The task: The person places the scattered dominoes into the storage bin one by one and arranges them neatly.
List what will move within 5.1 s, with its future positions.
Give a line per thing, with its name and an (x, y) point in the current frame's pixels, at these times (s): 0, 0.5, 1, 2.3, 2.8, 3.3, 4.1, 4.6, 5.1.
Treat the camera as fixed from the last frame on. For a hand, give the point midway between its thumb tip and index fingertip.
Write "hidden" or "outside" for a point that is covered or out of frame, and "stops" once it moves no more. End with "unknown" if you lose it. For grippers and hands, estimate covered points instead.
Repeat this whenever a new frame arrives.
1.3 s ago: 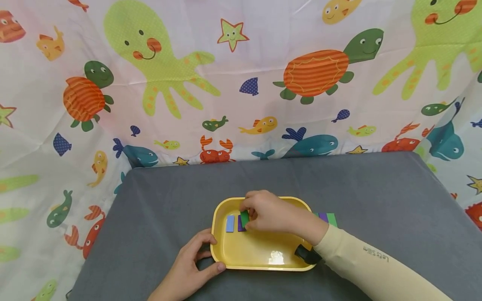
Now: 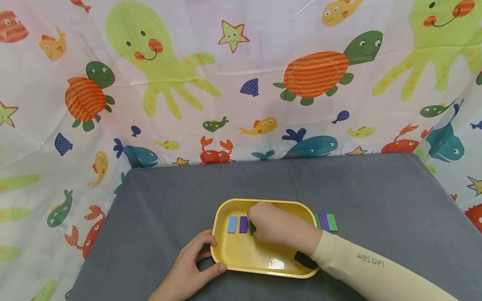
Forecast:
dark green domino: (252, 227) (247, 224) (243, 225) (238, 222) stops
right hand: (257, 228) (248, 228) (247, 226) (319, 213) (331, 216) (331, 221) (330, 222) (331, 221) (334, 216)

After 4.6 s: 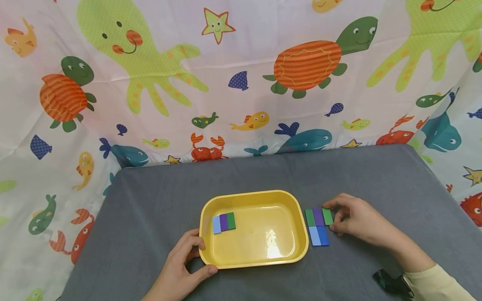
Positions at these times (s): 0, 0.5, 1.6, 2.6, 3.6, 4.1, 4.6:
light green domino: (328, 217) (330, 212) (315, 193) (287, 194) (259, 197) (253, 198) (245, 200)
right hand: (326, 217) (329, 212) (315, 193) (288, 196) (262, 199) (255, 199) (248, 201)

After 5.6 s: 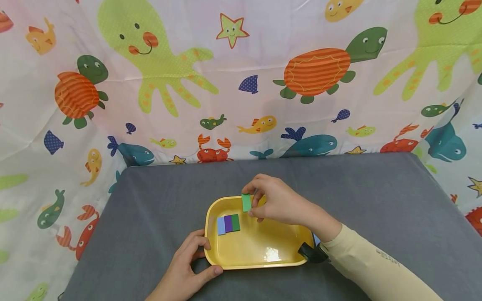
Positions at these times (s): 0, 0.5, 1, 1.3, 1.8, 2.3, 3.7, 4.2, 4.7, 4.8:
light green domino: (246, 202) (243, 203) (241, 205) (241, 205) (243, 211) (244, 216) (243, 222) stops
right hand: (247, 205) (244, 205) (242, 207) (241, 206) (244, 213) (244, 218) (247, 222) stops

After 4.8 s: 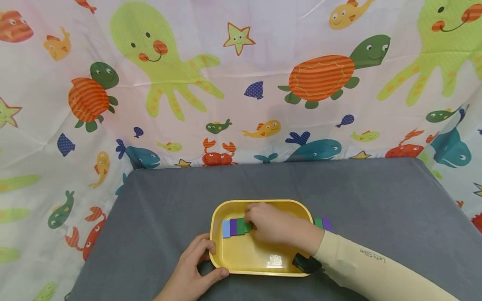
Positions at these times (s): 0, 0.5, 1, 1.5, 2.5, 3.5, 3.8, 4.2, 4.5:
right hand: (252, 229) (247, 224) (257, 211) (283, 204) (313, 208) (328, 237) (329, 241) (334, 246) (336, 246)

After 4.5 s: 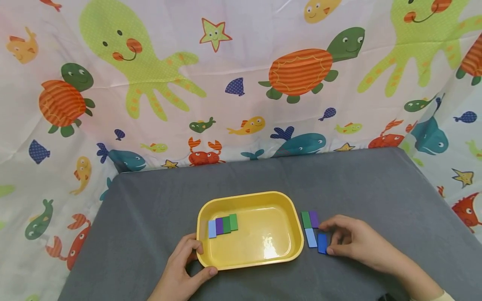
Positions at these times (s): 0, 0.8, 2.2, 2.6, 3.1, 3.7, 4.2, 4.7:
dark blue domino: (322, 243) (323, 243) (319, 212) (304, 206) (280, 201) (264, 198) (250, 199) (240, 198)
right hand: (322, 238) (320, 242) (318, 211) (304, 206) (283, 203) (266, 199) (254, 200) (244, 200)

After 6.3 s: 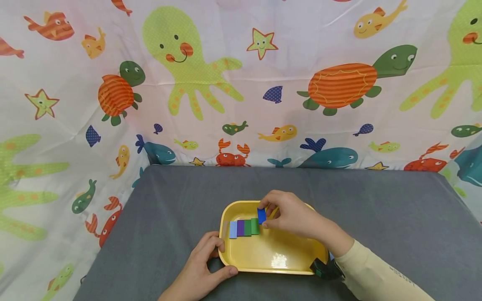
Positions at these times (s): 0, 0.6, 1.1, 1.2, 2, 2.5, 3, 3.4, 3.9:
dark blue domino: (261, 216) (262, 225) (263, 227) (263, 226) (262, 226) (264, 230) stops
right hand: (263, 217) (264, 226) (264, 228) (264, 228) (261, 226) (254, 223) (265, 220) (277, 219) (289, 219)

